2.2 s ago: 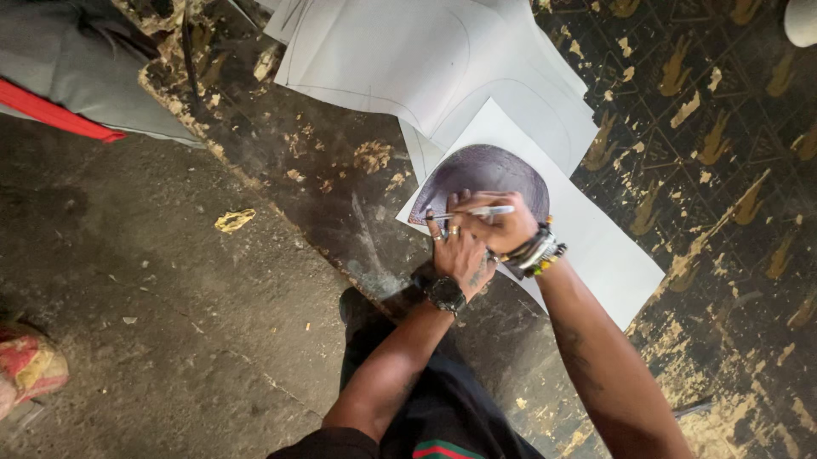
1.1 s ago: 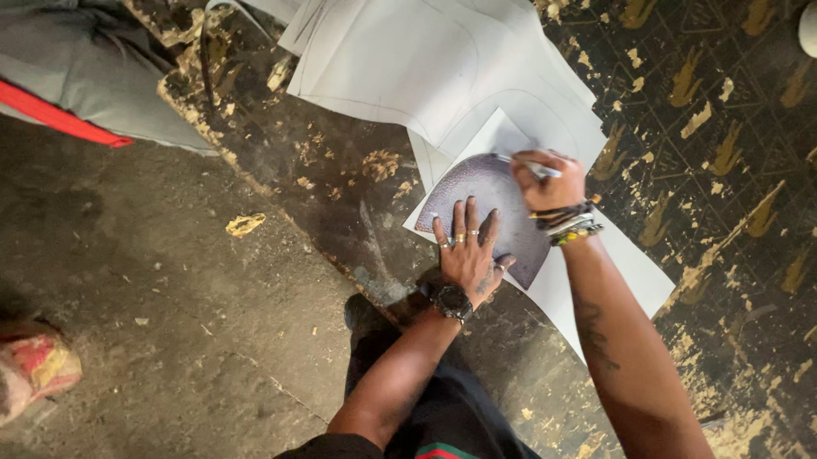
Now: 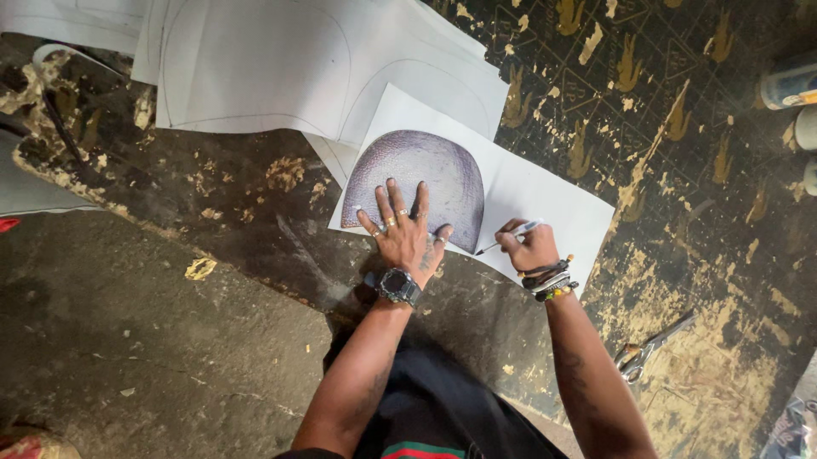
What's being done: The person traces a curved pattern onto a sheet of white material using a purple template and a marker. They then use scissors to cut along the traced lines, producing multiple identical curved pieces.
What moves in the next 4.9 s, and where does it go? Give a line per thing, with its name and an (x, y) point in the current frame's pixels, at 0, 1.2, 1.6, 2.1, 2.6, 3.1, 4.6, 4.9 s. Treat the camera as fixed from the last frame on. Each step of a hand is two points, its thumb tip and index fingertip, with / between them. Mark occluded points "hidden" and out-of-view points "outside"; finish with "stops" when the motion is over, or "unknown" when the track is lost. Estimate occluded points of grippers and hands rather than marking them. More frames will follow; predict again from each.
purple curved template: (417, 185) (417, 185) (417, 185) (417, 185) (417, 185) (417, 185) (525, 216) (533, 214)
white marker pen: (508, 237) (447, 125) (399, 147) (494, 205) (404, 218) (395, 212) (614, 314) (633, 310)
left hand: (449, 226)/(422, 180) (452, 228)/(428, 180) (451, 228)/(425, 191) (413, 205)/(426, 164) (392, 171)/(423, 162) (389, 179)/(424, 158) (546, 252)/(544, 214) (560, 254)/(560, 216)
right hand: (501, 233)/(499, 235) (440, 124)/(436, 125) (390, 140)/(388, 144) (478, 209)/(477, 202) (390, 223)/(390, 212) (373, 215)/(374, 205) (607, 304)/(609, 302) (626, 305)/(629, 300)

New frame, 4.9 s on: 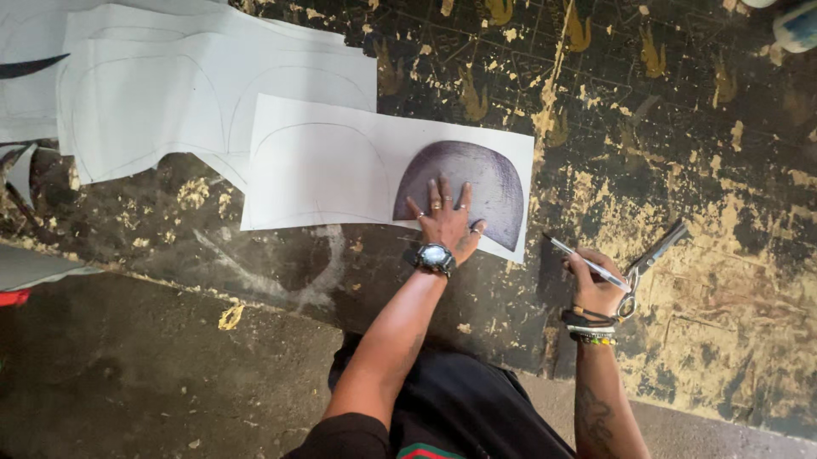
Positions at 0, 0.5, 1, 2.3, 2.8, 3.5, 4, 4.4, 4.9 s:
white marker pen: (586, 261) (582, 230) (453, 193) (443, 176) (455, 134) (552, 228) (498, 252) (457, 222) (457, 220)
left hand: (482, 224)/(468, 184) (488, 227)/(470, 183) (484, 229)/(468, 189) (486, 228)/(466, 186) (484, 229)/(465, 184) (492, 228)/(471, 184) (454, 207)/(481, 184) (438, 211)/(484, 185) (439, 206)/(480, 185)
right hand: (575, 257)/(579, 250) (568, 228)/(571, 221) (443, 198)/(444, 188) (435, 180)/(433, 174) (441, 143)/(442, 140) (546, 223)/(548, 225) (492, 240)/(490, 248) (443, 218)/(450, 220) (443, 215)/(448, 220)

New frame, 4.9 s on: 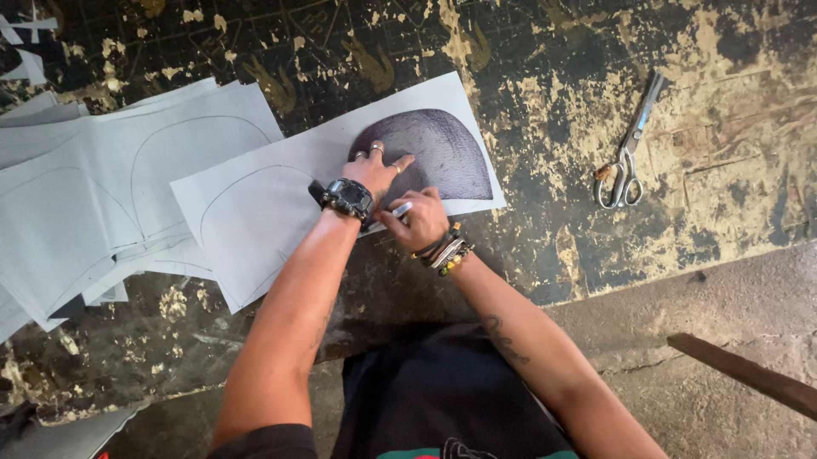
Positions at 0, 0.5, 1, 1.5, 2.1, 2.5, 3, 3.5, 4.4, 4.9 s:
purple curved template: (420, 156) (420, 156) (441, 248) (447, 246) (394, 225) hidden hidden hidden (357, 253) (357, 253)
white marker pen: (394, 213) (585, 200) (594, 238) (504, 257) (385, 270) (322, 385) outside outside hidden hidden
metal scissors: (629, 145) (629, 145) (629, 145) (629, 145) (629, 145) (629, 145) (629, 145) (629, 145) (629, 145) (553, 175)
left hand: (380, 200)/(410, 158) (374, 188)/(412, 158) (412, 296)/(396, 257) (403, 297)/(383, 276) (340, 367)/(333, 368) (425, 444)/(426, 445) outside outside outside (381, 438)/(371, 434)
right hand: (378, 216)/(388, 216) (577, 187)/(585, 194) (601, 222)/(589, 235) (483, 224)/(511, 242) (357, 256)/(376, 247) (313, 361)/(326, 347) outside (450, 452)/(444, 434) (429, 396)/(426, 384) (521, 235)/(538, 215)

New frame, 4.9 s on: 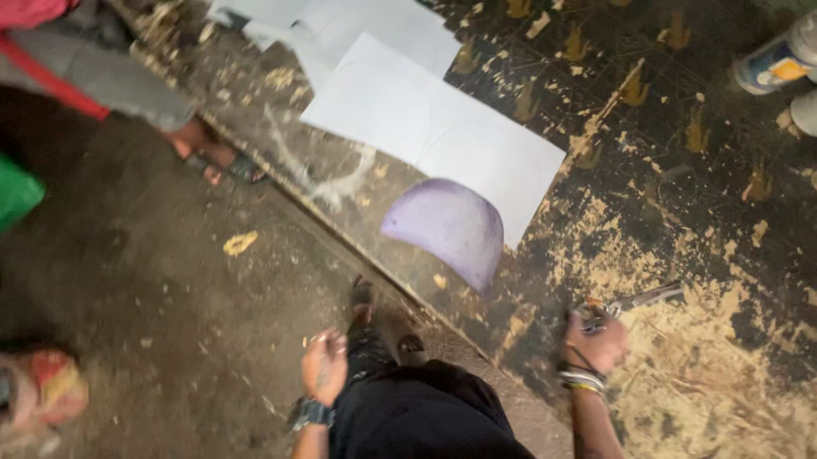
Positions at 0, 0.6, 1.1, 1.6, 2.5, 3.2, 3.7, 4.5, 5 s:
purple curved template: (448, 227) (448, 227) (448, 227) (448, 227) (448, 227) (448, 227) (448, 227) (566, 265) (650, 303)
white sheet with traced curves: (434, 134) (434, 134) (455, 126) (452, 104) (457, 119) (491, 112) (528, 89) (519, 104) (524, 102)
metal scissors: (622, 306) (608, 294) (593, 303) (603, 293) (613, 294) (616, 292) (564, 243) (712, 329) (618, 266)
left hand: (340, 337)/(335, 328) (352, 105)/(335, 83) (365, 107)/(333, 79) (355, 88)/(349, 87) (440, 134)/(429, 129) (457, 111)/(460, 123) (492, 93)/(493, 113) (552, 235)/(552, 221) (514, 158)/(513, 168)
right hand: (574, 313)/(596, 313) (584, 287)/(598, 313) (577, 300)/(585, 315) (585, 309)/(581, 307) (616, 323)/(603, 308) (588, 307)/(583, 311) (526, 273)/(526, 285) (667, 324)/(676, 330) (571, 284)/(569, 298)

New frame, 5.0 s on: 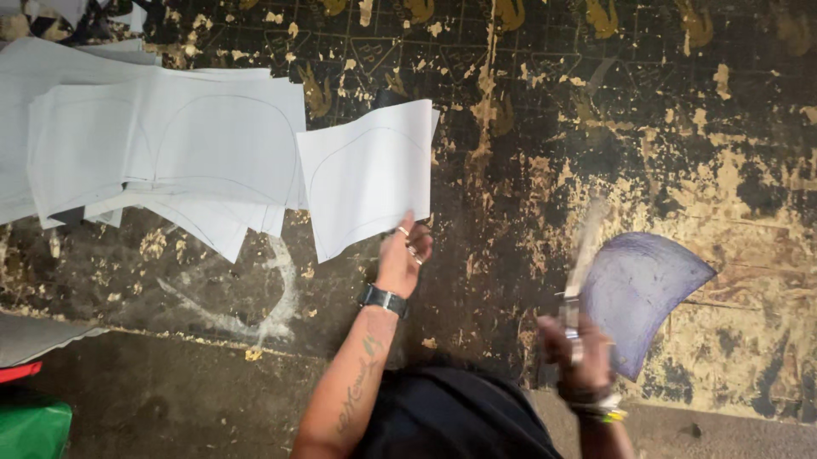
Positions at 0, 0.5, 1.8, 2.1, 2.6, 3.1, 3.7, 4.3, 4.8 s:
white sheet with traced curves: (369, 176) (328, 165) (364, 166) (354, 178) (344, 221) (347, 220) (347, 212) (352, 216) (368, 225)
metal scissors: (577, 287) (509, 281) (447, 311) (445, 302) (425, 299) (424, 297) (425, 291) (430, 279) (443, 267)
left hand: (409, 216)/(415, 224) (272, 205)/(287, 196) (362, 197)/(367, 196) (373, 228)/(362, 214) (383, 252)/(370, 235) (387, 256)/(378, 243) (366, 253)/(362, 240) (380, 262)/(373, 243) (392, 275)/(383, 257)
right hand: (544, 319)/(553, 332) (493, 316)/(501, 325) (466, 365)/(459, 355) (463, 350)/(434, 332) (429, 359)/(431, 339) (423, 348)/(443, 342) (420, 341)/(441, 342) (419, 329)/(447, 330) (432, 315)/(465, 315)

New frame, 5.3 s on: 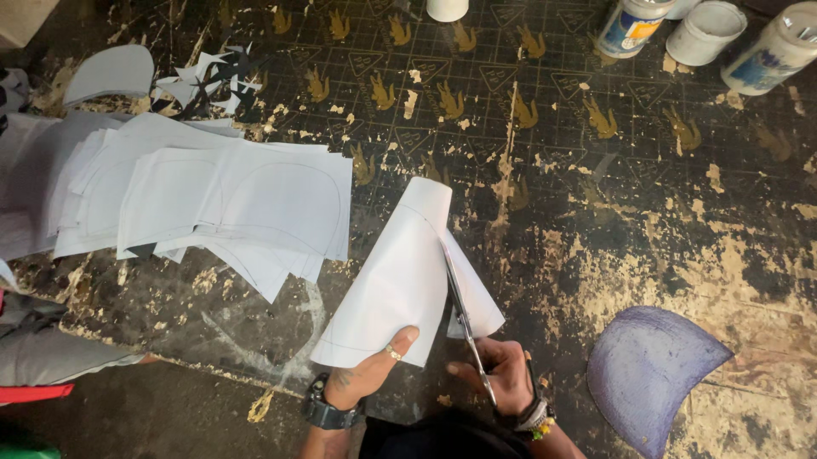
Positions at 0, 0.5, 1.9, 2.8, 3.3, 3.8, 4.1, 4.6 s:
white sheet with traced curves: (398, 280) (392, 292) (353, 272) (355, 284) (368, 296) (379, 309) (377, 321) (368, 318)
metal scissors: (466, 325) (468, 322) (472, 348) (465, 352) (462, 347) (465, 340) stops
left hand: (410, 333)/(404, 306) (399, 346)/(393, 320) (324, 289)/(322, 256) (339, 301)/(338, 271) (351, 310)/(354, 284) (357, 318)/(364, 300) (355, 321)/(366, 307) (344, 300)/(352, 313)
right hand: (452, 368)/(465, 364) (459, 369)/(480, 371) (459, 388)/(478, 379) (448, 387)/(469, 386) (448, 387)/(470, 388) (455, 379)/(476, 378) (461, 384)/(489, 380) (464, 383)/(499, 382)

